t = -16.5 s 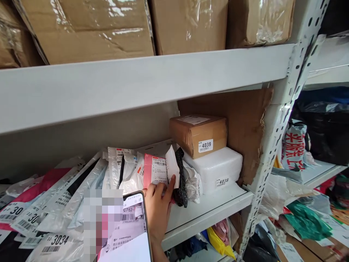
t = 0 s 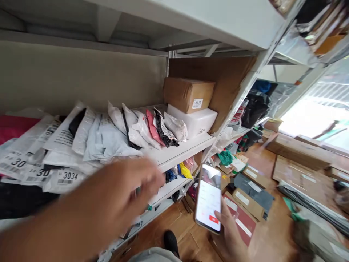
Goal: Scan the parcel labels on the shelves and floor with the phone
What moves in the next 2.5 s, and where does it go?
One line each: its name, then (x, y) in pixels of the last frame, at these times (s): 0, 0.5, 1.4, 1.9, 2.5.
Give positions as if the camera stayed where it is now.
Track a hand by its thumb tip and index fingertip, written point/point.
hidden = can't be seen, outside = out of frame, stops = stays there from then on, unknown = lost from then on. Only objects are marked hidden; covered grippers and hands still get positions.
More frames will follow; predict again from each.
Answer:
smartphone: (209, 198) (181, 206) (179, 209) (181, 210) (185, 219)
left hand: (155, 148)/(151, 143) (170, 196)/(181, 196) (170, 196)/(181, 193) (166, 229)/(179, 192) (174, 217)/(185, 201)
right hand: (214, 210)/(212, 188) (181, 209)/(187, 191) (184, 215)/(186, 196) (188, 227)/(187, 197) (188, 229)/(190, 205)

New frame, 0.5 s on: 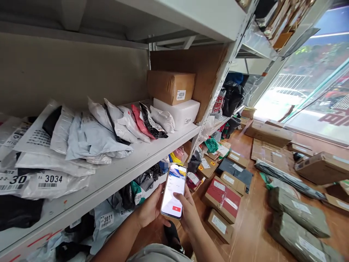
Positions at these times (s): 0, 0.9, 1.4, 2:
smartphone: (174, 191) (172, 193) (174, 194) (179, 201)
left hand: (163, 183)/(173, 183) (163, 184)/(173, 180) (161, 213)/(171, 179) (168, 202)/(177, 186)
right hand: (174, 192)/(178, 177) (177, 198)/(178, 182) (181, 206)/(178, 182) (181, 208)/(182, 189)

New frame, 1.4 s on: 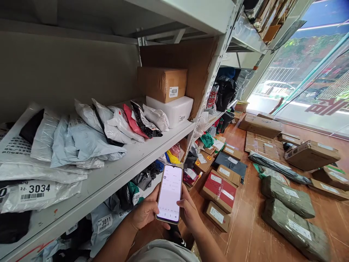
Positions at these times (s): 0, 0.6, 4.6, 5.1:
smartphone: (170, 193) (175, 199) (170, 159) (168, 162)
left hand: (158, 213)/(167, 178) (165, 201)/(174, 184) unknown
right hand: (178, 204)/(174, 180) (178, 206)/(179, 187) (166, 158)/(163, 158) (165, 161)/(162, 162)

